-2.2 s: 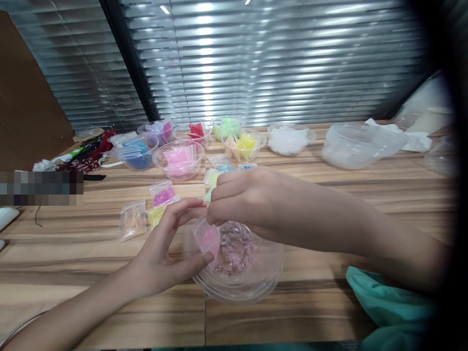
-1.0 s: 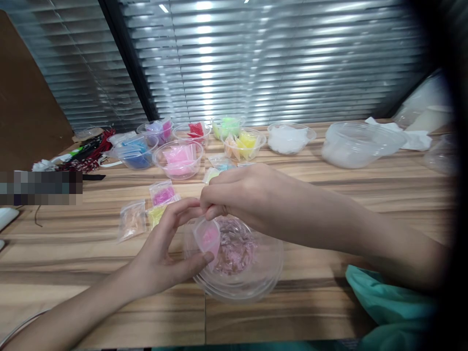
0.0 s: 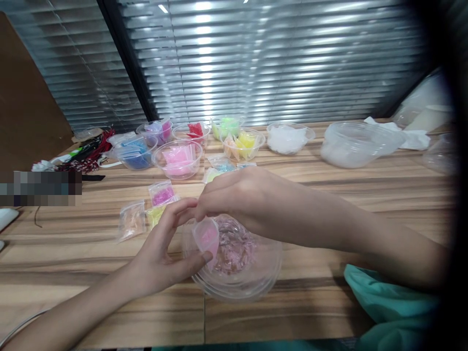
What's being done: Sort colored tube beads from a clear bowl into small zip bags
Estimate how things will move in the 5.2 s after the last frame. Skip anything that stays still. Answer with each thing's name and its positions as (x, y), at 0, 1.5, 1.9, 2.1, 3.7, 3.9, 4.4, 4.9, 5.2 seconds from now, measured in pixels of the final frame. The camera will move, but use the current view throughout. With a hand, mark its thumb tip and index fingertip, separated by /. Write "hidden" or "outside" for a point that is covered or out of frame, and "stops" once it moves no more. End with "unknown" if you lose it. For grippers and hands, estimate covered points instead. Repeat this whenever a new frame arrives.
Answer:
small zip bag of pink beads: (208, 239) (208, 242) (209, 243) (208, 243) (203, 240) (200, 228) (202, 233) (205, 239) (206, 240)
left hand: (205, 250)/(198, 202) (205, 249)/(198, 201) (205, 250)/(198, 201) (205, 251)/(198, 202) (201, 244)/(198, 201) stops
right hand: (213, 209)/(194, 230) (215, 218)/(191, 242) (212, 225)/(208, 251) (205, 225)/(189, 243) unknown

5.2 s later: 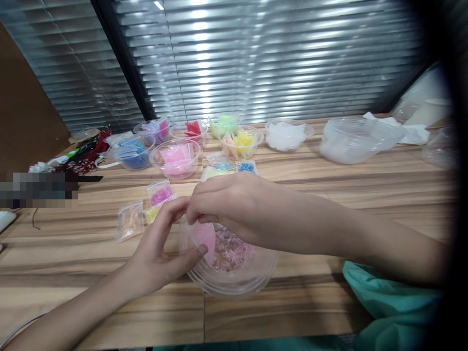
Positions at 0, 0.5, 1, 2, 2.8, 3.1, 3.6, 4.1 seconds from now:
right hand: (215, 211)/(188, 230) (207, 220)/(185, 244) (204, 221)/(199, 239) (207, 218)/(198, 235) (213, 220)/(189, 244) (221, 213)/(193, 240) (214, 218)/(202, 238) (209, 218)/(186, 247)

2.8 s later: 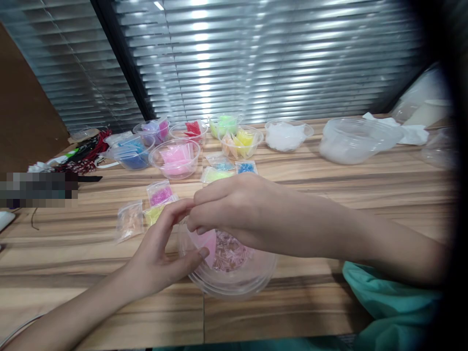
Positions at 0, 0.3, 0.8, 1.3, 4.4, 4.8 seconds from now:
right hand: (213, 220)/(189, 244) (221, 213)/(192, 240) (214, 218)/(202, 238) (209, 219)/(186, 247) (213, 241)/(199, 257) (208, 239)/(202, 260)

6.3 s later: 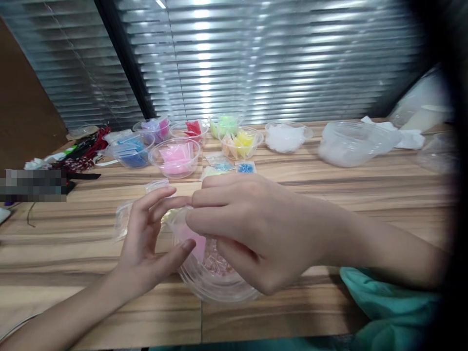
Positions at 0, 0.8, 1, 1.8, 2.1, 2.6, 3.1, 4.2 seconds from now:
small zip bag of pink beads: (192, 235) (189, 225) (190, 227) (194, 231) (196, 232) stops
left hand: (193, 238)/(171, 189) (190, 229)/(175, 191) (190, 229)/(177, 192) (193, 234)/(184, 195) (195, 235)/(188, 196) stops
right hand: (216, 234)/(214, 252) (226, 265)/(223, 277) (227, 264)/(236, 279) (237, 208)/(238, 234) (222, 207)/(222, 230) (231, 205)/(233, 226) (232, 202)/(232, 224) (219, 211)/(225, 237)

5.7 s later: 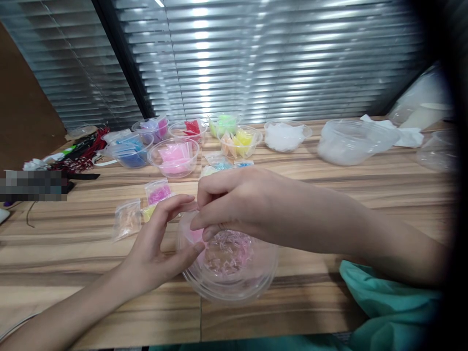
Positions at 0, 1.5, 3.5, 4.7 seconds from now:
small zip bag of pink beads: (195, 234) (195, 235) (197, 240) (187, 224)
clear bowl of loose pink tube beads: (228, 253) (228, 253) (228, 253) (214, 254)
left hand: (197, 239)/(191, 198) (196, 240)/(191, 200) (198, 246)/(191, 200) (186, 219)/(179, 188)
right hand: (211, 217)/(218, 244) (212, 213)/(191, 244) (212, 230)/(207, 251) (220, 241)/(225, 250)

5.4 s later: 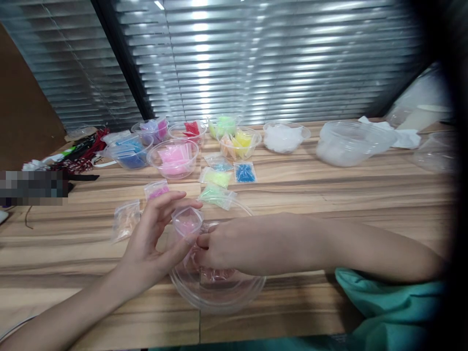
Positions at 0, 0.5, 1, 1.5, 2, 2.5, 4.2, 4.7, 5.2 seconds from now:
small zip bag of pink beads: (188, 224) (188, 225) (189, 226) (189, 226) (189, 227) (188, 235) (193, 250) stops
clear bowl of loose pink tube beads: (218, 258) (218, 260) (219, 261) (219, 262) (219, 262) hidden (229, 277) stops
left hand: (191, 232)/(184, 196) (192, 233)/(184, 196) (191, 235)/(184, 198) (192, 236)/(185, 200) (193, 236)/(184, 199) (194, 250)/(185, 204) (197, 253)/(185, 204) stops
right hand: (209, 259)/(210, 270) (213, 265)/(223, 275) (210, 269)/(231, 273) (208, 270)/(232, 275) (216, 261)/(234, 275) unknown

